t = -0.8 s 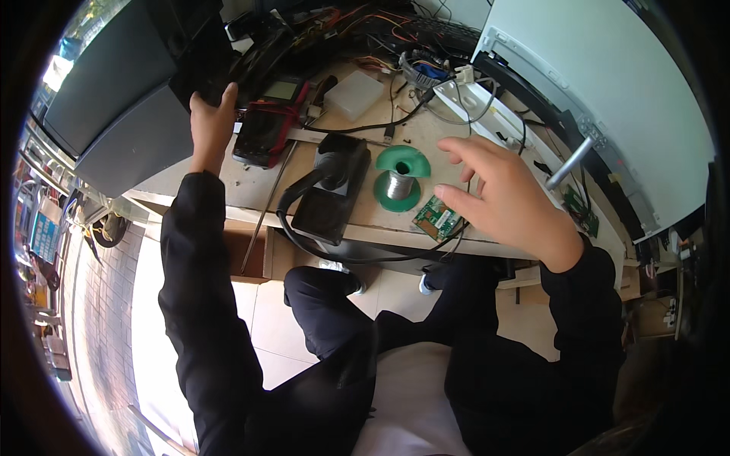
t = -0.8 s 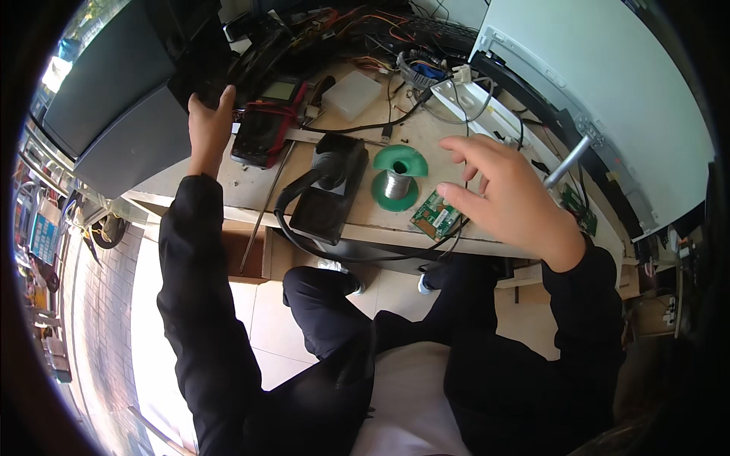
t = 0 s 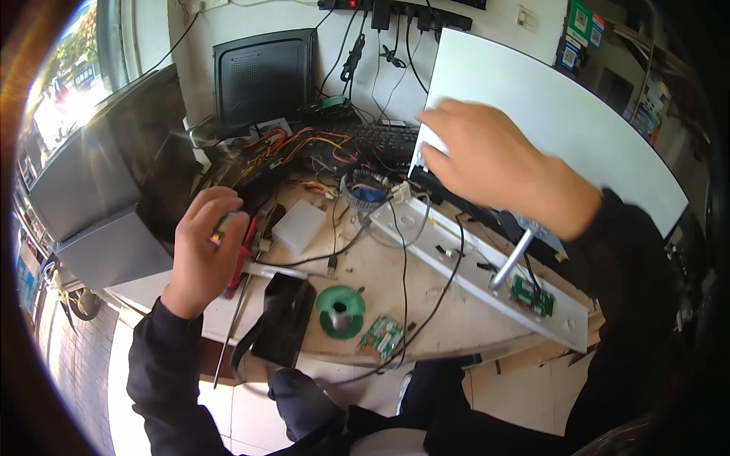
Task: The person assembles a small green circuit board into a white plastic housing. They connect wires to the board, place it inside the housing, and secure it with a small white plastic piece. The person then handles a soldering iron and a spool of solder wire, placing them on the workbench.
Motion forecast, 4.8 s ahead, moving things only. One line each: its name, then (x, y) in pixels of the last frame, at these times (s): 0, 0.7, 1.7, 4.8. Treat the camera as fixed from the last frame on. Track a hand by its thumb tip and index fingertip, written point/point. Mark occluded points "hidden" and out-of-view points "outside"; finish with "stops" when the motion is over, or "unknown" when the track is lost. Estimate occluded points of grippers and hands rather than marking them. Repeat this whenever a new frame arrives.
black soldering iron stand with iron: (282, 319) (282, 319) (282, 319) (324, 314)
flat black plastic tray: (197, 200) (220, 207) hidden hidden
left hand: (236, 219)/(237, 206) (230, 342)/(230, 328) (247, 410)/(236, 410) (303, 364)/(327, 363)
right hand: (429, 149)/(429, 125) outside (489, 143)/(492, 157) (588, 81)/(551, 54)

